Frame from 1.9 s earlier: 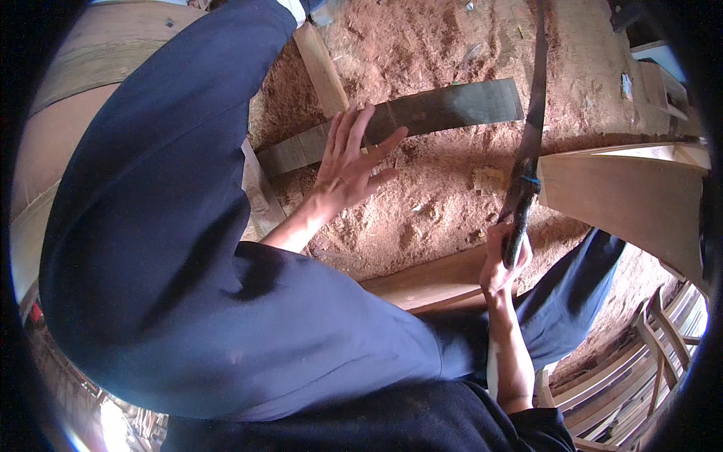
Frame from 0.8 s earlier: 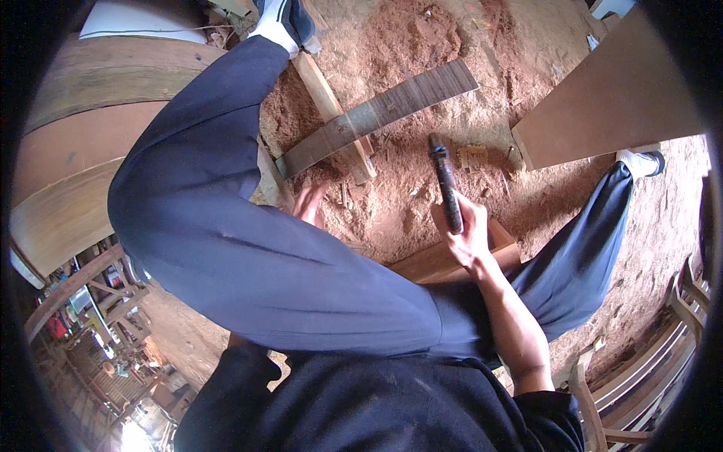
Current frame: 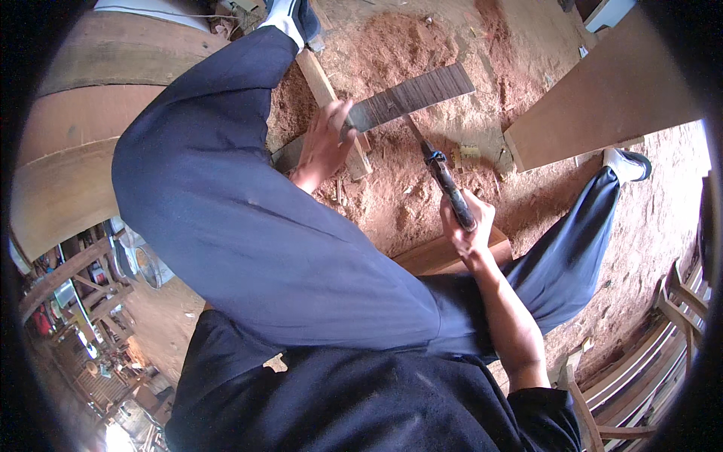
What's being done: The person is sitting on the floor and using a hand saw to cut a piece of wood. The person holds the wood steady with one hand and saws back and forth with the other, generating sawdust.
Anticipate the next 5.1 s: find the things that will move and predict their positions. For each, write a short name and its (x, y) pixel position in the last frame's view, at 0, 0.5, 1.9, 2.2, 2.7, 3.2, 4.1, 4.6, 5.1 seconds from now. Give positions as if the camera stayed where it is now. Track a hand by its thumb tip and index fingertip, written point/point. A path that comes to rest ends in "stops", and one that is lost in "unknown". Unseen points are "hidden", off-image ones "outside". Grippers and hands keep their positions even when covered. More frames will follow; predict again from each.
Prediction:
hand saw with dark handle: (423, 142) (410, 123) (401, 126) (401, 126) (399, 128) (407, 123) (420, 131) (419, 129) (413, 124)
left hand: (349, 137)/(348, 106) (354, 144)/(333, 114) (355, 142)/(333, 113) (355, 143)/(332, 112) (354, 143)/(331, 112) (353, 143)/(331, 114) (354, 143)/(333, 113) (355, 144)/(332, 112) (340, 117)/(323, 89)
right hand: (443, 204)/(451, 208) (428, 205)/(431, 192) (428, 210)/(423, 191) (428, 210)/(423, 198) (426, 209)/(420, 197) (419, 208)/(433, 201) (437, 192)/(444, 199) (438, 191)/(444, 198) (439, 193)/(447, 207)

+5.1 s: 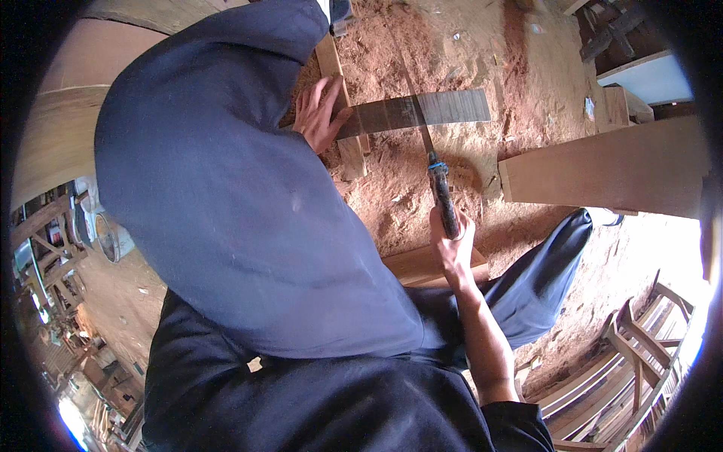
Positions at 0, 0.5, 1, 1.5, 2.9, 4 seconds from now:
left hand: (352, 113)/(342, 79) (366, 133)/(368, 100) (370, 143)/(369, 102) (370, 141)/(368, 102) (369, 142)/(367, 104) (369, 151)/(369, 109)
right hand: (436, 211)/(441, 225) (441, 209)/(444, 219) (442, 217)/(443, 223) (434, 211)/(435, 221) (432, 202)/(434, 213) (432, 202)/(432, 209)

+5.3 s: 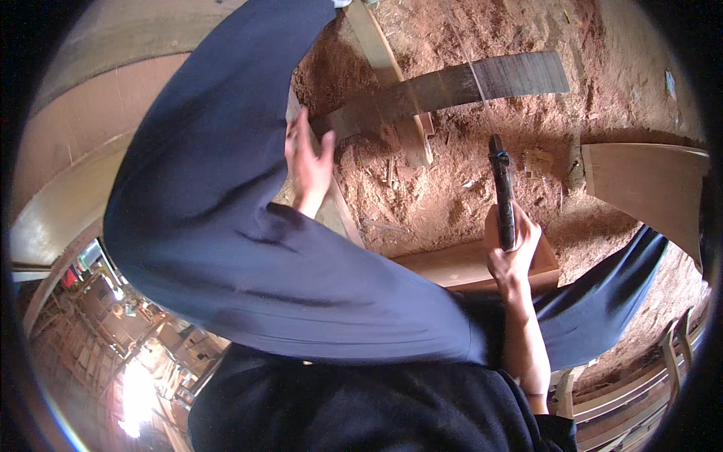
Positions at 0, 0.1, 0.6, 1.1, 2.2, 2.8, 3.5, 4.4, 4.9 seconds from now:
hand saw with dark handle: (493, 130) (488, 124) (488, 122) (487, 121) (483, 116) (486, 109) (490, 99) (489, 98) (487, 110)
left hand: (336, 135)/(307, 111) (313, 145)/(284, 124) (307, 137)/(277, 114) (308, 136)/(273, 118) (410, 131)/(409, 78) (424, 110)/(417, 63) (428, 114)/(420, 65) stops
right hand: (494, 213)/(497, 218) (493, 210)/(498, 216) (494, 208)/(500, 216) (494, 206)/(499, 213) (490, 206)/(498, 213) (500, 192)/(503, 200) (503, 190)/(505, 200) (504, 187)/(509, 201) (501, 192)/(504, 206)

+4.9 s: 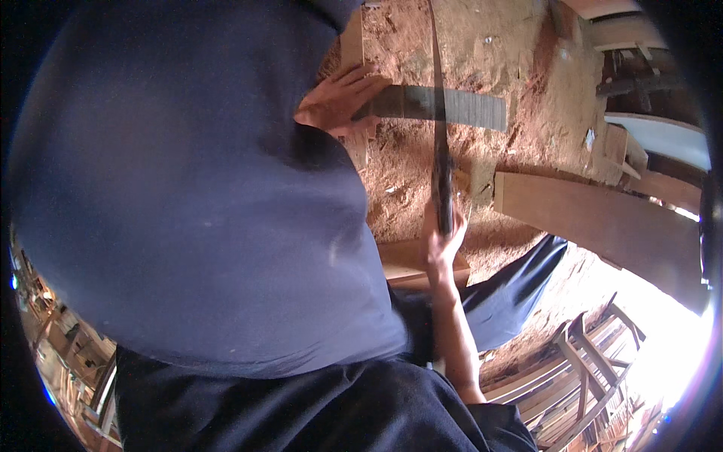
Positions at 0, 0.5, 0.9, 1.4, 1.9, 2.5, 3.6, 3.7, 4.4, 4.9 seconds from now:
hand saw with dark handle: (441, 130) (444, 96) (442, 97) (441, 135) (436, 146) (435, 115) (443, 118) (434, 125) (439, 95) (443, 119)
right hand: (436, 199)/(435, 211) (441, 172)/(441, 179) (445, 186)/(446, 194) (438, 203)/(437, 213) (428, 214)/(429, 217) (426, 192)/(428, 198) (436, 191)/(433, 204) (432, 202)/(429, 213) (433, 178)/(431, 184) (434, 189)/(433, 198)

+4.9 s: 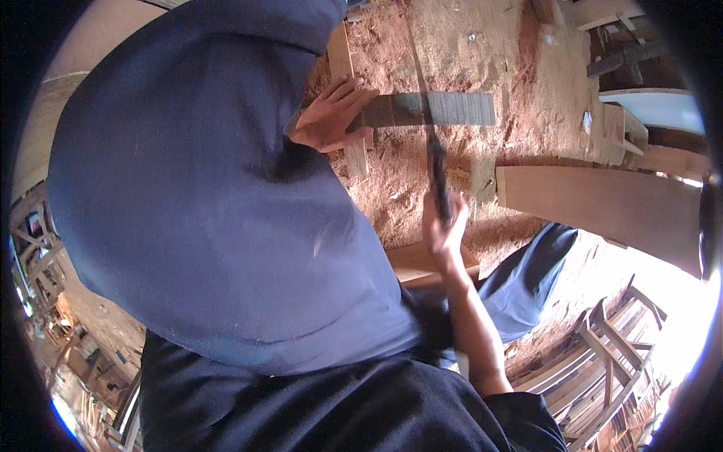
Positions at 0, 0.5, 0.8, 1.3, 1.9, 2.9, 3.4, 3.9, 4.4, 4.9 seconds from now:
hand saw with dark handle: (428, 120) (429, 141) (426, 126) (425, 135) (422, 90) (427, 144) (428, 133) (422, 104) (424, 91) (427, 119)
right hand: (429, 191)/(430, 200) (428, 204)/(428, 213) (433, 199)/(432, 209) (425, 201)/(428, 214) (430, 167)/(430, 178) (428, 212)/(430, 220) (432, 206)/(433, 217) (427, 179)/(429, 194) (431, 181)/(438, 177) (432, 194)/(432, 199)

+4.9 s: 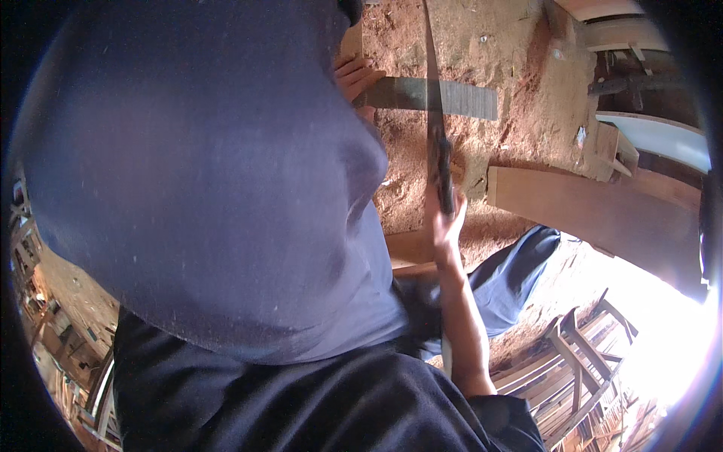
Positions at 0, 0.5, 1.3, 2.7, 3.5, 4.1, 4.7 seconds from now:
hand saw with dark handle: (436, 113) (436, 142) (421, 141) (430, 103) (429, 127) (434, 139) (454, 127)
left hand: (370, 108)/(382, 73) (370, 112)/(380, 73) (365, 108)/(377, 70) (365, 109)/(376, 70) (367, 100)/(377, 59) stops
right hand: (430, 185)/(429, 190) (430, 206)/(429, 215) (409, 214)/(410, 212) (415, 168)/(416, 174) (423, 209)/(424, 213) (431, 211)/(432, 220) (459, 202)/(457, 213)

